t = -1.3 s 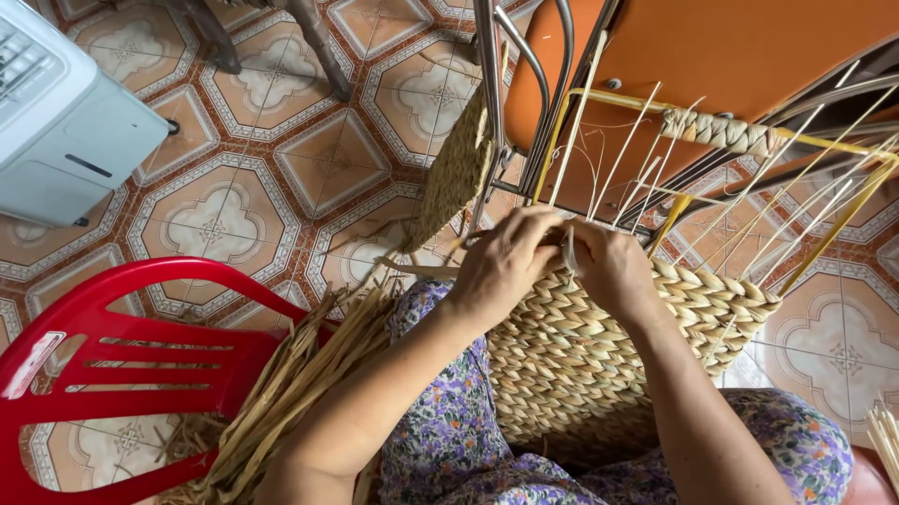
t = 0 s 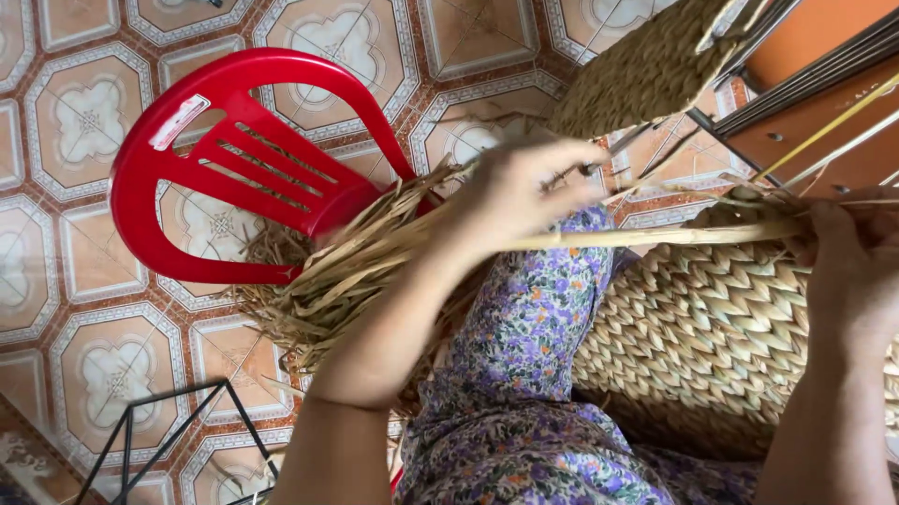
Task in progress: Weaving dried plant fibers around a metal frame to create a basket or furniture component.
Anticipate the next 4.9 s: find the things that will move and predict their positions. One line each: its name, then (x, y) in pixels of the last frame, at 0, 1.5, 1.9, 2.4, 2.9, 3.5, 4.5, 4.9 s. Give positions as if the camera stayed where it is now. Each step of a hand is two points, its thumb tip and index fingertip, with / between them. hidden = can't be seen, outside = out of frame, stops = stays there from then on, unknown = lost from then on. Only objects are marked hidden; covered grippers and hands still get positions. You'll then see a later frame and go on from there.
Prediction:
woven panel on yellow metal frame: (730, 316) (806, 322) (805, 309) (798, 305) (798, 306) (790, 298) (794, 297) (807, 306)
dried fiber strand: (632, 237) (572, 200) (620, 173) (628, 130) (509, 91) (704, 60) (624, 102) (597, 99)
dried fiber strand: (674, 188) hidden (816, 230) (839, 209) (866, 185) (666, 149) (663, 151) (708, 161)
left hand: (599, 185)/(608, 158) (809, 237)/(824, 214) (805, 208)/(825, 184) (781, 216)/(813, 171) (753, 184)/(723, 180) (794, 162)/(808, 164) (699, 201)/(742, 153) (754, 152)/(768, 151)
right hand: (821, 204)/(819, 203) (838, 218)/(845, 216) (821, 242)/(840, 240) (841, 187)/(847, 187) (788, 209)/(805, 187) (818, 189)/(824, 185) (819, 177)/(826, 174) (763, 189)/(772, 173)

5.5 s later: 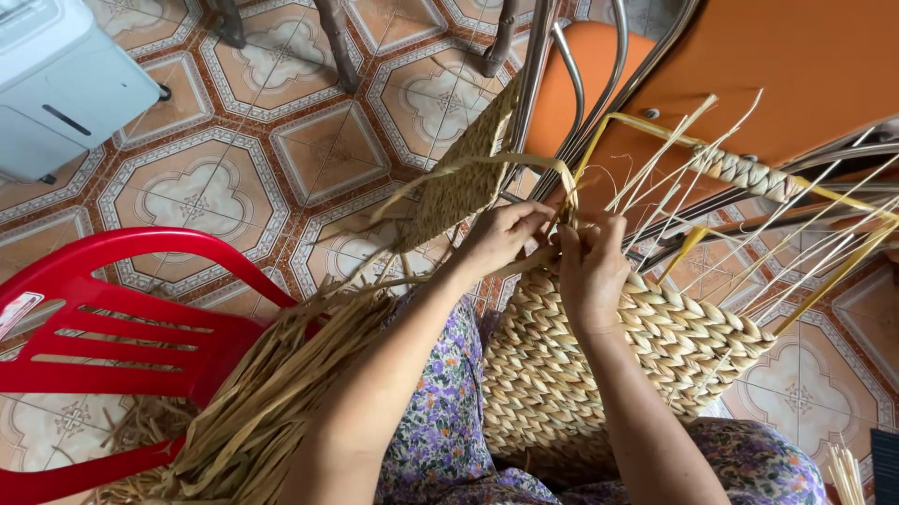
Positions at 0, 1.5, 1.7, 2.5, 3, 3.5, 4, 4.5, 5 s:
woven panel on yellow metal frame: (611, 330) (592, 332) (581, 330) (571, 322) (585, 324) (604, 338) (600, 333) (603, 327) (629, 321)
dried fiber strand: (478, 161) (439, 194) (479, 221) (424, 213) (450, 216) (498, 214) (507, 207) (451, 263) (483, 288)
dried fiber strand: (520, 264) (413, 285) (413, 285) (262, 234) (467, 155) (519, 187) (534, 135) (669, 322) (611, 390)
left hand: (543, 217)/(552, 216) (373, 174)/(404, 182) (498, 297)/(496, 314) (513, 242)/(518, 246) (538, 234)/(544, 231) (544, 235)/(556, 237) (542, 236)/(560, 240) (548, 237)/(540, 231) (568, 243)/(578, 240)
right hand: (569, 225)/(588, 216) (623, 293)/(618, 281) (546, 238)/(541, 224) (518, 217)/(513, 215) (557, 224)/(548, 204) (572, 238)/(575, 219) (582, 227)/(572, 210) (704, 368)/(691, 361) (608, 366)/(600, 342)

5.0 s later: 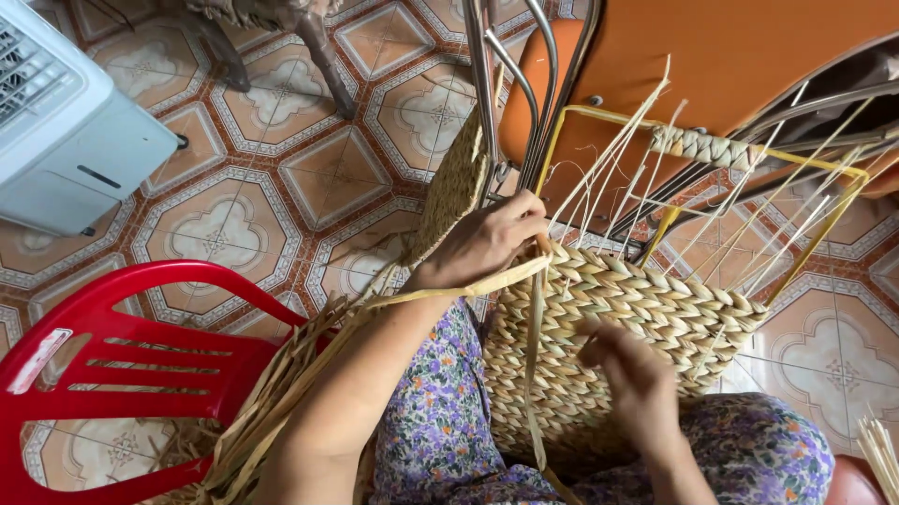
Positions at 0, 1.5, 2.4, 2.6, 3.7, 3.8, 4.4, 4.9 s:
dried fiber strand: (457, 290) (719, 282) (625, 291) (585, 262) (712, 299) (701, 289) (716, 301) (623, 317)
dried fiber strand: (532, 372) (537, 365) (737, 247) (741, 199) (605, 270) (597, 267) (681, 234) (737, 231)
left hand: (537, 239)/(545, 235) (553, 238)/(556, 242) (570, 252)/(573, 235) (561, 230)/(566, 212) (563, 222)/(560, 208) (579, 231)/(575, 215) (566, 236)/(571, 233) (588, 235)/(589, 237)
right hand: (595, 355)/(583, 333) (605, 252)/(615, 230) (642, 256)/(631, 236) (603, 232)/(592, 225) (597, 280)/(626, 276) (565, 287)/(594, 275) (599, 244)/(599, 235) (664, 260)/(647, 259)

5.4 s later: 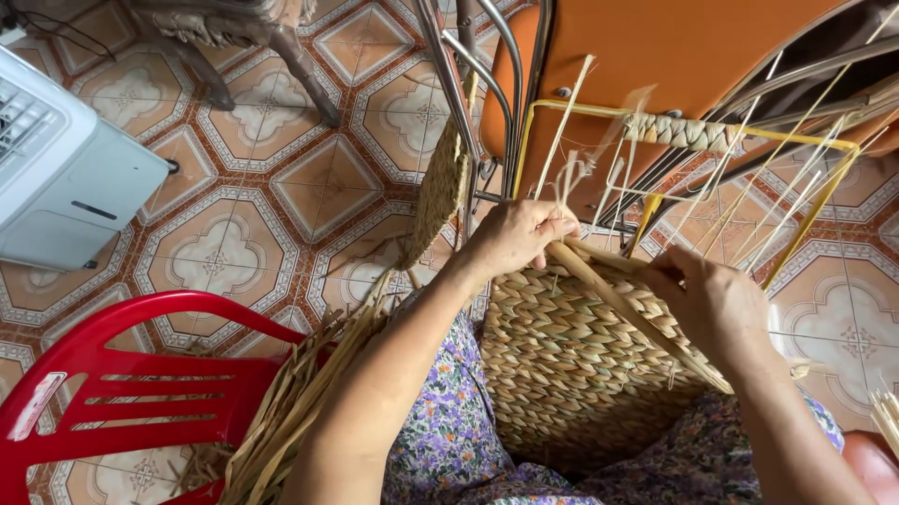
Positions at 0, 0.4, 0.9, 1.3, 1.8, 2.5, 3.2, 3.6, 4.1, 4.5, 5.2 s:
woven panel on yellow metal frame: (597, 302) (597, 298) (598, 302) (602, 299) (601, 299) (602, 298) (605, 299) (610, 302) (610, 306) (605, 306) (620, 303)
dried fiber strand: (639, 320) (605, 282) (741, 206) (738, 194) (634, 260) (640, 262) (721, 313) (638, 303) (654, 318) (630, 284) (738, 177)
dried fiber strand: (625, 264) (653, 268) (596, 264) (592, 292) (614, 314) (647, 283) (685, 248) (643, 244) (638, 263) (704, 280) (591, 329)
left hand: (572, 229)/(574, 232) (557, 234)/(560, 210) (570, 234)/(567, 237) (577, 222)/(581, 225) (588, 227)/(598, 235) (605, 251)/(609, 241) (578, 237)/(582, 227) (602, 235)/(599, 234) (605, 218)/(609, 216) (607, 262)/(619, 219) (611, 256)/(605, 257)
right hand: (643, 273)/(656, 267) (614, 302)/(622, 288) (612, 257)/(609, 245) (609, 255)/(606, 251) (661, 276)/(680, 277) (673, 283)/(668, 265) (616, 230)/(611, 208) (694, 258)/(678, 251) (665, 274)/(680, 273) (651, 301)/(661, 283) (633, 245)/(637, 226)

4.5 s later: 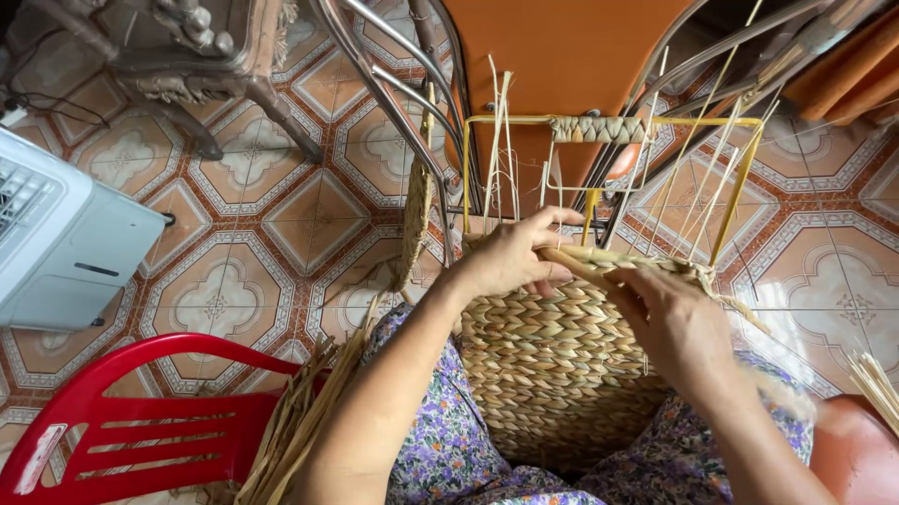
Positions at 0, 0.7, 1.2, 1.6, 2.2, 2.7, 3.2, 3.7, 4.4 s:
dried fiber strand: (604, 278) (696, 161) (609, 222) (633, 254) (728, 276) (751, 324) (658, 308) (669, 315) (660, 317)
dried fiber strand: (660, 267) (560, 325) (613, 269) (624, 278) (620, 287) (734, 225) (735, 229) (660, 245) (677, 256)
left hand: (567, 259)/(575, 216) (572, 253)/(567, 254) (572, 233)/(578, 234) (575, 234)/(580, 232) (567, 258)/(610, 248) (593, 247)/(596, 238) (609, 237)/(606, 236) (625, 235)/(638, 230) (505, 234)/(509, 220)
right hand: (612, 292)/(621, 274) (588, 240)/(588, 222) (626, 200)/(622, 197) (673, 233)/(668, 230) (642, 318)/(633, 314) (629, 233)/(615, 224) (738, 242)/(727, 238) (673, 257)/(677, 249) (749, 264)/(753, 266)

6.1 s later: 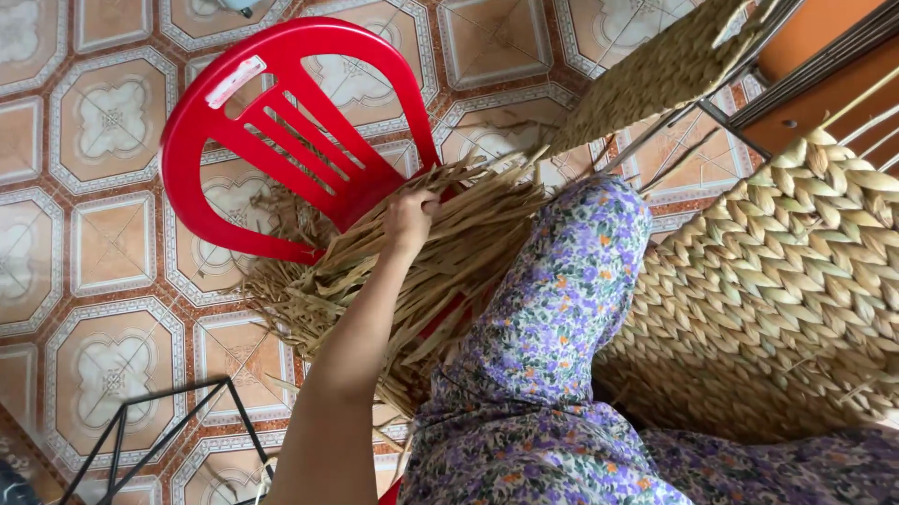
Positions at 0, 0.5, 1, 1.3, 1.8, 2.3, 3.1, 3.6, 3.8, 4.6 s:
long thick dried fiber strand: (428, 201) (444, 186) (481, 158) (680, 202) outside outside outside outside outside outside
left hand: (433, 204)/(437, 197) (439, 197)/(441, 189) (461, 178)/(460, 165) (648, 219)/(650, 201) outside outside outside outside outside outside

